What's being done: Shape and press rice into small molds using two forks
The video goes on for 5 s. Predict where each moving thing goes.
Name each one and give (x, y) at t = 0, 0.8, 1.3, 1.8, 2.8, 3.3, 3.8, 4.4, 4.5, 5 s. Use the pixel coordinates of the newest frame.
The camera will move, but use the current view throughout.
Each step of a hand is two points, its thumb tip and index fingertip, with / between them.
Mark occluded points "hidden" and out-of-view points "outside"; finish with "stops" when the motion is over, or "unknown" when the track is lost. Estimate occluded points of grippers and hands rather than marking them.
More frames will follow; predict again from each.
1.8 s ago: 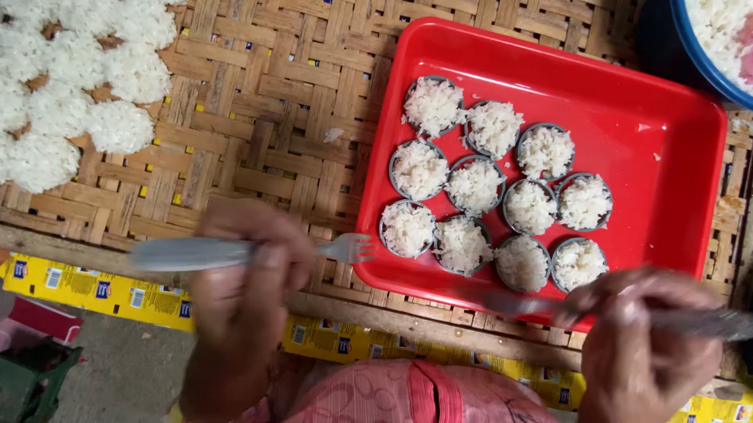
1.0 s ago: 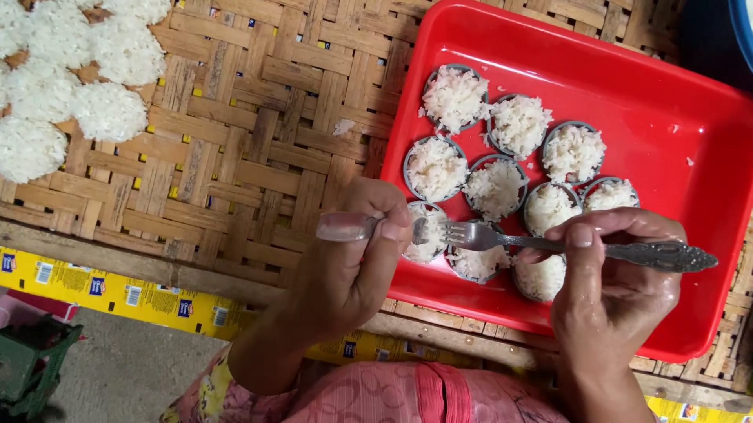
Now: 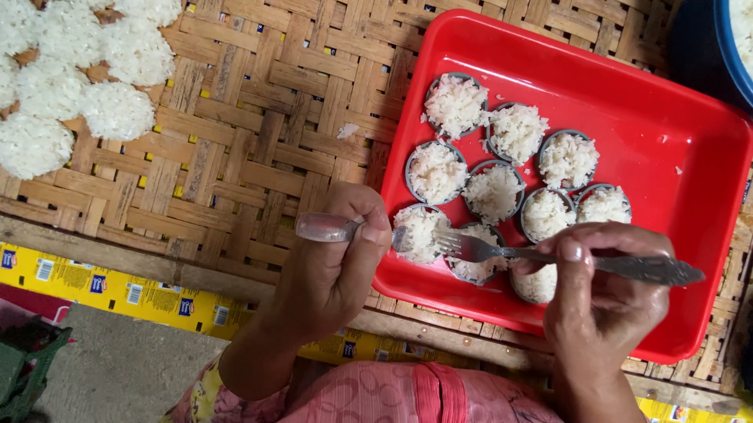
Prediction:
plain-handled metal fork: (355, 231) (363, 208) (356, 167) (348, 161) (346, 179) (343, 182) (355, 175) (432, 188) (434, 190) (433, 194)
ornate-handled metal fork: (565, 258) (548, 212) (571, 177) outside outside outside (724, 298) (611, 257) (605, 262) (604, 250)
red plastic tray: (565, 186) (565, 186) (575, 161) (574, 175) (574, 184) (561, 167) (575, 142) stops
left hand: (375, 231)/(386, 230) (382, 211)/(393, 205) (372, 158)/(375, 149) (357, 157)/(357, 143) (347, 172)/(344, 161) (350, 173)/(345, 163) (382, 160)/(386, 156) (445, 192)/(465, 184) (446, 194)/(466, 185) (448, 198)/(466, 191)
right hand: (569, 238)/(598, 237) (544, 199)/(560, 194) (581, 154)/(619, 143) outside outside outside/(732, 201) outside (639, 247)/(624, 234) (635, 247)/(620, 234) (647, 238)/(629, 229)

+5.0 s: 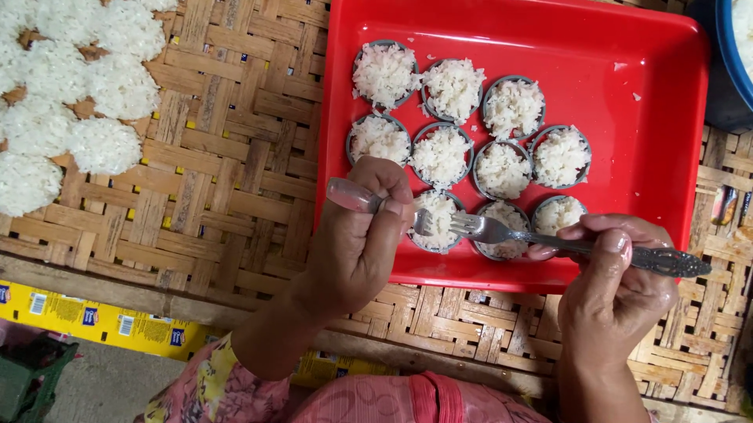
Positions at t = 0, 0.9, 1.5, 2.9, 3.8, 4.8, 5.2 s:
plain-handled metal fork: (381, 207) (361, 203) (380, 215) (375, 218) (344, 213) (268, 114) (302, 133)
ornate-handled metal fork: (576, 247) (569, 247) (617, 243) (597, 256) (549, 250) (542, 136) (519, 128)
left hand: (397, 209)/(412, 200) (375, 208)/(386, 210) (400, 217)/(412, 209) (391, 212)/(400, 207) (363, 210)/(372, 211) (291, 114)/(297, 99) (315, 131)/(327, 126)
right hand: (616, 231)/(599, 223) (607, 231)/(592, 223) (662, 230)/(641, 219) (635, 240)/(630, 231) (580, 228)/(568, 220) (569, 114)/(554, 104) (546, 100)/(530, 92)

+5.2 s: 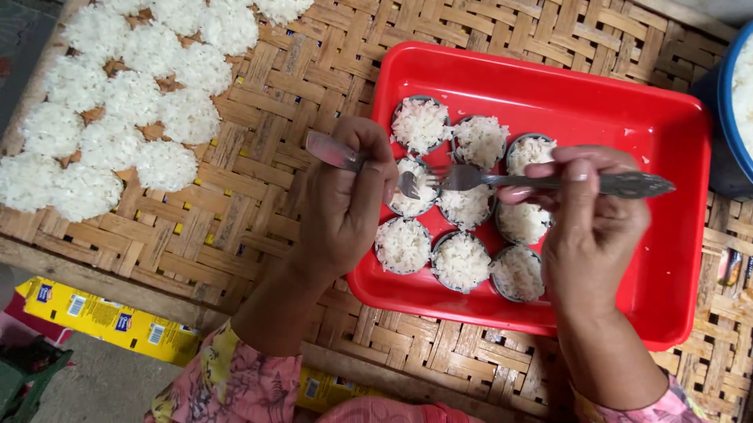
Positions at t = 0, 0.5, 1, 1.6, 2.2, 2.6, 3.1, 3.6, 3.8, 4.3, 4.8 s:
plain-handled metal fork: (365, 166) (349, 157) (339, 161) (338, 166) (350, 164) (360, 168) (378, 170) (366, 163) (368, 160) (349, 152) (341, 153)
ornate-handled metal fork: (551, 182) (542, 186) (547, 182) (499, 170) (506, 179) (556, 184) (567, 188) (557, 185) (537, 184) (531, 185) (530, 184)
left hand: (375, 165)/(387, 162) (360, 161)/(372, 157) (355, 162)/(363, 157) (351, 165)/(357, 157) (360, 166)/(370, 158) (374, 166)/(385, 165) (392, 169)/(403, 167) (371, 163)/(385, 157) (372, 161)/(386, 160) (360, 154)/(367, 148) (356, 154)/(361, 146)
right hand: (577, 161)/(562, 153) (560, 169)/(549, 162) (558, 161)/(548, 153) (513, 152)/(498, 148) (536, 159)/(516, 153) (578, 162)/(562, 158) (585, 165)/(574, 160) (582, 167)/(567, 164) (569, 167)/(550, 164) stops

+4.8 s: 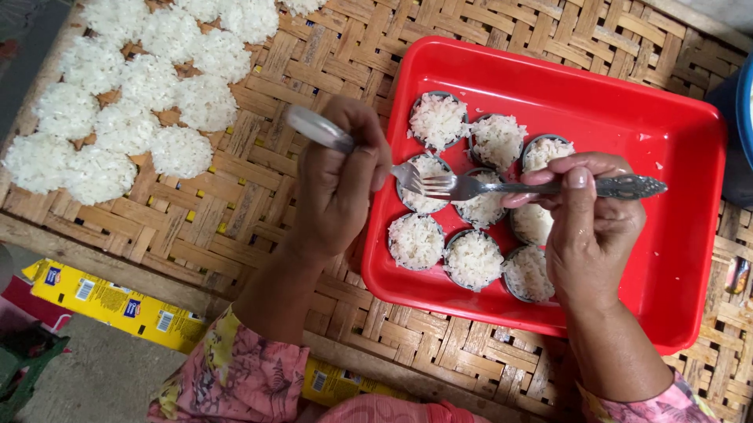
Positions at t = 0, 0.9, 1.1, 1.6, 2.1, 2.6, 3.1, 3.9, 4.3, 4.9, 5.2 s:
plain-handled metal fork: (358, 149) (342, 140) (368, 100) (410, 79) (398, 77) (375, 73) (380, 74) (368, 79) (350, 69) (370, 72) (372, 77)
ornate-handled metal fork: (541, 188) (612, 164) (605, 119) (580, 119) (588, 112) (567, 109) (558, 101) (531, 91) (542, 98) (548, 117) (558, 108)
left hand: (372, 150)/(378, 143) (361, 144)/(365, 129) (384, 96)/(390, 91) (417, 82)/(433, 69) (408, 78)/(417, 65) (386, 71)/(395, 61) (388, 79)/(397, 63) (380, 69)/(390, 75) (363, 59)/(369, 51) (380, 70)/(388, 62) (383, 72)/(392, 64)
right hand: (580, 171)/(561, 166) (636, 139)/(623, 138) (636, 89)/(622, 91) (611, 97)/(595, 95) (625, 90)/(610, 89) (600, 92)/(583, 94) (603, 82)/(583, 79) (572, 72)/(548, 75) (589, 83)/(572, 81) (584, 94)/(564, 97) (587, 87)/(567, 92)

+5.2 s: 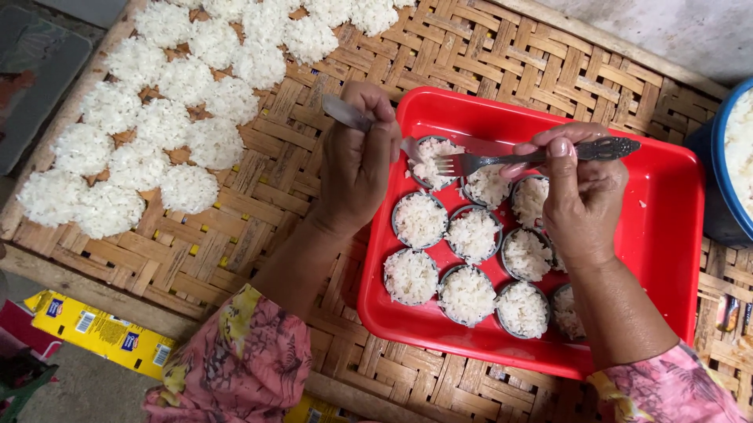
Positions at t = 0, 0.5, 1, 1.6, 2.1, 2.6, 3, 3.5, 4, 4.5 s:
plain-handled metal fork: (372, 128) (377, 131) (382, 130) (385, 133) (346, 124) (351, 124) (374, 127) (395, 139) (400, 141) (455, 172)
ornate-handled metal fork: (535, 157) (532, 162) (545, 163) (544, 159) (529, 168) (511, 172) (583, 149) (571, 152) (614, 151) (624, 195)
left hand: (382, 125)/(389, 118) (387, 131)/(395, 125) (389, 130)/(397, 122) (395, 135)/(400, 126) (358, 118)/(358, 109) (361, 122)/(367, 113) (387, 129)/(393, 125) (404, 136)/(410, 134) (409, 140)/(413, 133) (465, 173)/(472, 172)
right hand: (559, 140)/(542, 144) (554, 145)/(537, 147) (567, 143)/(557, 145) (569, 138)/(557, 144) (544, 154)/(532, 154) (525, 165)/(516, 161) (604, 131)/(594, 132) (593, 130)/(582, 132) (641, 127)/(627, 130) (656, 173)/(643, 174)

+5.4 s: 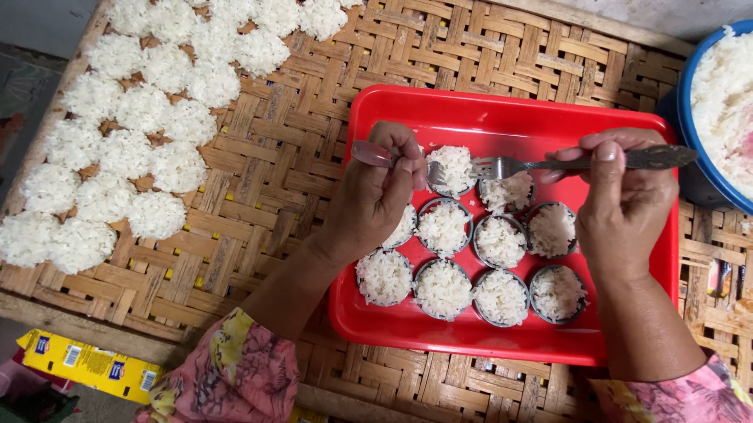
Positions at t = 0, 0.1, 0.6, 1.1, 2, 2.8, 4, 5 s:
plain-handled metal fork: (400, 163) (401, 163) (403, 163) (403, 162) (388, 155) (379, 149) (395, 154) (487, 159)
ornate-handled metal fork: (581, 163) (602, 168) (582, 171) (566, 174) (564, 174) (561, 155) (565, 153) (652, 210)
left hand: (411, 164)/(416, 158) (412, 164)/(418, 158) (413, 167)/(419, 159) (411, 167)/(419, 160) (395, 159)/(399, 152) (388, 155)/(394, 148) (406, 154)/(412, 148) (498, 165)/(505, 160)
right hand: (609, 141)/(598, 142) (630, 146)/(615, 146) (603, 154)/(593, 151) (588, 155)/(579, 156) (588, 156)/(575, 155) (586, 145)/(578, 142) (593, 137)/(579, 137) (682, 195)/(665, 194)

